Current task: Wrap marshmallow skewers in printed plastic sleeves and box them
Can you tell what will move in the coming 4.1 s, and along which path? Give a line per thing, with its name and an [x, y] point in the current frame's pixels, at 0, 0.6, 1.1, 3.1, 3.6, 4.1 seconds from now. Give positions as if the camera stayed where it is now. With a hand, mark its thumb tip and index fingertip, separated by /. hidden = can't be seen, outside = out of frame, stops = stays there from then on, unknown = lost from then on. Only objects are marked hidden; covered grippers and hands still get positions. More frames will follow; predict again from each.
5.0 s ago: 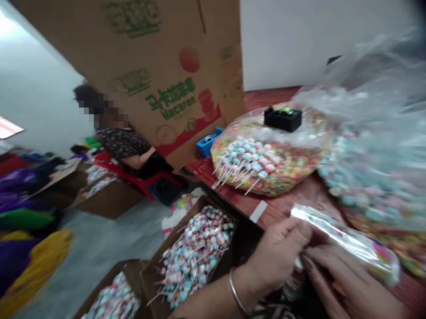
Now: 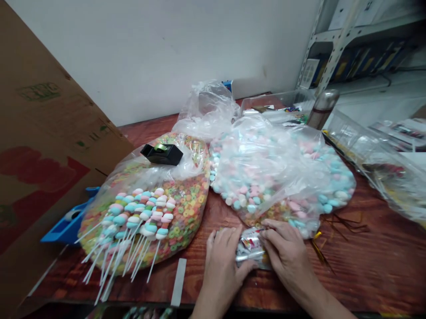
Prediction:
printed clear plastic sleeve: [250, 245] [272, 245] [283, 254] hidden [180, 267] [268, 260]
pastel marshmallow skewer: [152, 218] [152, 218] [152, 218] [135, 234] [208, 233] [304, 232]
left hand: [252, 264]/[243, 228] [265, 250]/[268, 239] [283, 259]/[268, 241] unknown
right hand: [266, 237]/[261, 238] [306, 269]/[297, 257] [308, 264]/[297, 258] [117, 260]/[128, 277] unknown

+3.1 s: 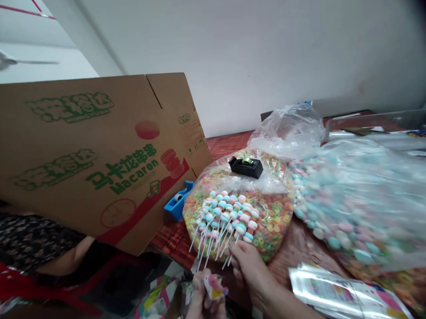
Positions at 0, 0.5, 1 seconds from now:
printed clear plastic sleeve: hidden [282, 268] outside
pastel marshmallow skewer: [242, 222] [328, 250] outside

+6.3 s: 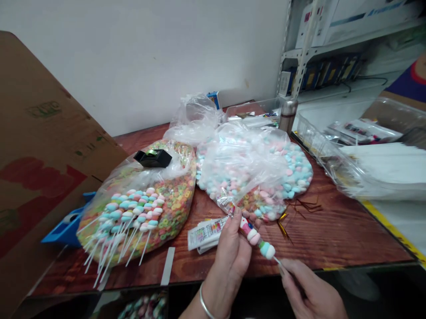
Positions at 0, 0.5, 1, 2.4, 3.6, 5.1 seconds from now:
printed clear plastic sleeve: [236, 217] [240, 216] [240, 212] [240, 212] [231, 205] [243, 216]
pastel marshmallow skewer: [254, 237] [254, 233] [253, 231] [251, 227] [246, 220] [249, 222]
left hand: [240, 208]/[242, 212] [239, 207]/[247, 211] [240, 206]/[247, 210] [241, 204]/[246, 207] [235, 198]/[244, 202] [240, 199]/[250, 203]

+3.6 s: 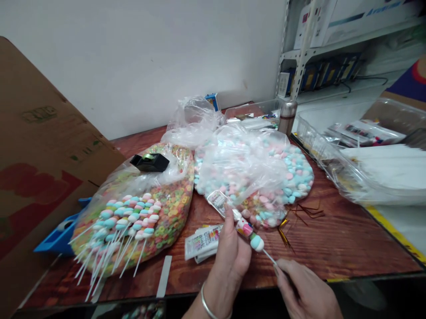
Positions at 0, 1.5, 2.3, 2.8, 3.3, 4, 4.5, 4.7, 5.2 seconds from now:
printed clear plastic sleeve: [230, 214] [241, 224] [245, 225] [246, 223] [249, 214] [255, 224] [257, 217] [260, 220] [239, 212]
pastel marshmallow skewer: [245, 229] [248, 231] [247, 229] [246, 223] [249, 214] [255, 224] [257, 217] [260, 220] [239, 212]
left hand: [233, 206]/[243, 210] [239, 207]/[249, 211] [245, 212]/[250, 213] [256, 219]/[261, 221] [270, 232]/[277, 226] [270, 242]/[272, 245] [276, 241]/[280, 240] [279, 247]/[280, 245] [255, 226]/[254, 226]
right hand: [278, 275]/[273, 271] [274, 255]/[275, 275] [267, 255]/[269, 272] [268, 254]/[264, 258] [272, 239]/[268, 242] [273, 239]/[272, 256] [281, 241]/[279, 256] [275, 242]/[275, 263] [304, 217]/[300, 220]

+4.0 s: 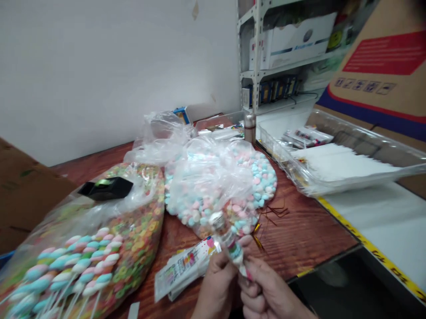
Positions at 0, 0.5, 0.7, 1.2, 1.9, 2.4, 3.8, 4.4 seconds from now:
printed clear plastic sleeve: [228, 241] [230, 233] [233, 235] [212, 231] [240, 219] [238, 221] [256, 230] [248, 222]
pastel marshmallow skewer: [228, 241] [230, 233] [233, 235] [212, 231] [238, 220] [236, 222] [255, 231] [248, 222]
gold twist tie: hidden hidden hidden hidden [267, 223] [269, 224] [245, 248] [244, 243]
left hand: [243, 259]/[246, 260] [248, 256]/[253, 253] [252, 261]/[254, 258] [228, 243]/[228, 243] [225, 238]/[228, 237] [226, 240]/[228, 239] [240, 252]/[244, 245] [242, 239]/[243, 241]
right hand: [244, 255]/[247, 273] [252, 254]/[254, 270] [246, 257]/[251, 279] [274, 221]/[272, 224] [275, 230]/[272, 232] [279, 231]/[273, 228] [249, 256]/[248, 264] [250, 247]/[248, 248]

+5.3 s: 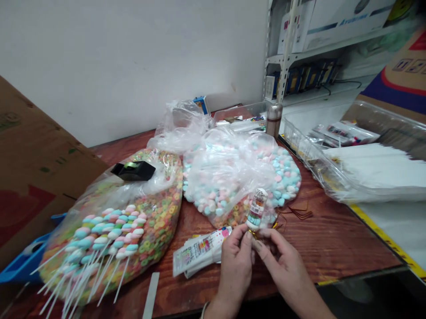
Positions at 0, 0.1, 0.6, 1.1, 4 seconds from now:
printed clear plastic sleeve: [256, 209] [259, 211] [270, 236] [249, 228] hidden
pastel marshmallow skewer: [256, 209] [259, 211] [269, 236] [249, 228] hidden
gold twist tie: [253, 233] [254, 234] [244, 249] [237, 261] hidden
left hand: [253, 233]/[259, 231] [253, 234]/[258, 228] [253, 247]/[261, 248] [236, 262]/[238, 236] outside
right hand: [257, 244]/[255, 243] [255, 241]/[253, 240] [254, 252]/[256, 255] [229, 274]/[235, 267] unknown

